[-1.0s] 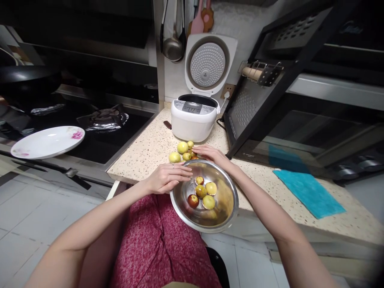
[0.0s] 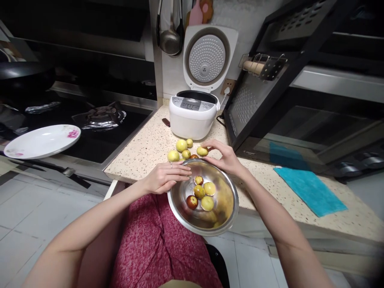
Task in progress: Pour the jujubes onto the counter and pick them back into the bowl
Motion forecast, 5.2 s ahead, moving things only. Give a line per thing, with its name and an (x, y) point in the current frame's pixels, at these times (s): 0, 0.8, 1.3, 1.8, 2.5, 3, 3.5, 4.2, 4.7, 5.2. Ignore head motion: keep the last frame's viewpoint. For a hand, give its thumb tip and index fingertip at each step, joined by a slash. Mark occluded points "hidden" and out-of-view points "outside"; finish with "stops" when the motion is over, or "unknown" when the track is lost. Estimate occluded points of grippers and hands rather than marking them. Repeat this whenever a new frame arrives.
oval yellow jujube: (202, 151) (191, 180) (182, 187) stops
small yellow-green jujube: (189, 143) (189, 143) (189, 143) (189, 143) (202, 147) (202, 146) hidden hidden (189, 178) (189, 178)
left hand: (176, 183)/(191, 180) (172, 173)/(186, 172) (174, 175)/(187, 174) (171, 172)/(182, 174) stops
right hand: (204, 157)/(201, 149) (197, 181)/(191, 179) (205, 154)/(200, 152) (199, 144)/(191, 141) (203, 150)/(197, 145) (205, 151)/(197, 144) (193, 183)/(182, 179) (189, 190)/(183, 191) (205, 152)/(195, 152) (198, 154)/(187, 151)

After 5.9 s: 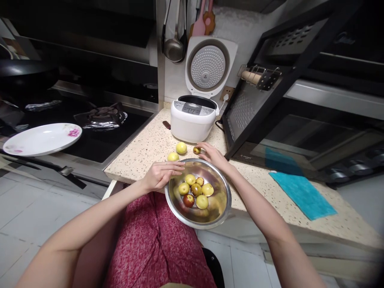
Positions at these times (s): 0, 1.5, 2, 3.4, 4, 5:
small green jujube: (197, 150) (200, 179) stops
reddish-brown jujube: hidden hidden hidden (205, 158) (210, 179) (216, 181)
left hand: (172, 173)/(183, 175) (172, 173)/(183, 175) (172, 183)/(187, 175) (169, 191)/(188, 180) (169, 190)/(187, 180) (178, 195)/(196, 179)
right hand: (199, 155)/(194, 148) (203, 181)/(192, 181) (204, 160)/(197, 158) (206, 165)/(201, 157) (211, 185)/(205, 184) (205, 166)/(199, 164)

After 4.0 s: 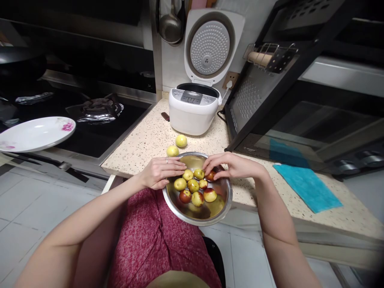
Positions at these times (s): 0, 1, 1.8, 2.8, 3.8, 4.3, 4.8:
stainless steel bowl: (197, 189) (206, 189) (218, 191) (215, 190) (210, 188) (204, 187) (204, 187)
small green jujube: (199, 174) (199, 174) (199, 174) (199, 174) (210, 177) (205, 177) (204, 178)
left hand: (168, 185)/(187, 175) (177, 191)/(196, 174) (184, 170)/(192, 155) (178, 168)/(189, 161) (178, 197)/(193, 183) (175, 194)/(188, 177) (174, 195)/(191, 178)
right hand: (212, 180)/(205, 178) (206, 160)/(199, 157) (206, 160)/(195, 157) (201, 164)/(192, 159) (214, 181)/(203, 175) (209, 182)/(200, 178) (207, 181)/(200, 182)

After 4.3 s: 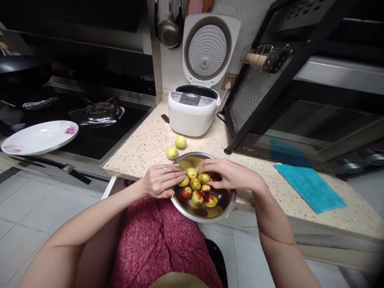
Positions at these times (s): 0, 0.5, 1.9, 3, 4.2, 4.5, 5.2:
large pale yellow jujube: (172, 153) (172, 153) (173, 153) (184, 168) (197, 175) (184, 149) (184, 149)
left hand: (174, 195)/(187, 178) (173, 195)/(189, 178) (176, 159)/(182, 149) (187, 179)/(189, 157) (172, 185)/(187, 176) stops
right hand: (208, 183)/(198, 178) (205, 181)/(198, 182) (200, 161)/(194, 161) (196, 176)/(182, 173) (201, 188)/(190, 171) (197, 161)/(192, 155) (181, 146)/(174, 143)

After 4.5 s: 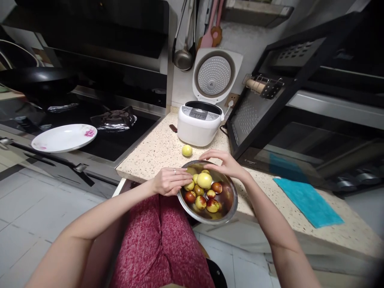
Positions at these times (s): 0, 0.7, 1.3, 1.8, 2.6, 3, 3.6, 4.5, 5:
stainless steel bowl: (206, 192) (207, 192) (200, 186) (194, 168) (194, 168) (194, 168) (193, 168) (201, 162) (203, 159)
large yellow-green jujube: (187, 150) (186, 151) (207, 157) (204, 168) (200, 168) (204, 166) (204, 166) (204, 166) (177, 167)
left hand: (181, 188)/(194, 183) (181, 188)/(192, 183) (176, 179)/(188, 175) (176, 169)/(186, 161) (180, 176)/(194, 165) (178, 171)/(190, 159) (174, 154)/(181, 146) (192, 175)/(188, 146) (192, 175)/(183, 146)
right hand: (204, 168)/(199, 162) (188, 154)/(181, 151) (207, 166)/(206, 151) (203, 178)/(200, 162) (201, 173)/(196, 159) (208, 163)/(202, 157) (215, 150)/(218, 166) (213, 147)/(220, 155) (213, 144)/(222, 149)

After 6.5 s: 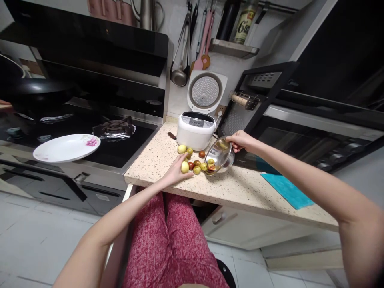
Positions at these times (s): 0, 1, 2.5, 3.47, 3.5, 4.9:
stainless steel bowl: (219, 156) (227, 155) (213, 192) (212, 190) stops
left hand: (194, 175)/(190, 152) (196, 178)/(193, 154) (195, 179)/(200, 181) (191, 174)/(192, 184) (192, 174)/(192, 184) (194, 183)/(202, 176)
right hand: (224, 142)/(231, 143) (230, 143)/(239, 145) (222, 168)/(226, 177) (191, 165)/(183, 159) (191, 165)/(183, 158) (213, 166)/(209, 162)

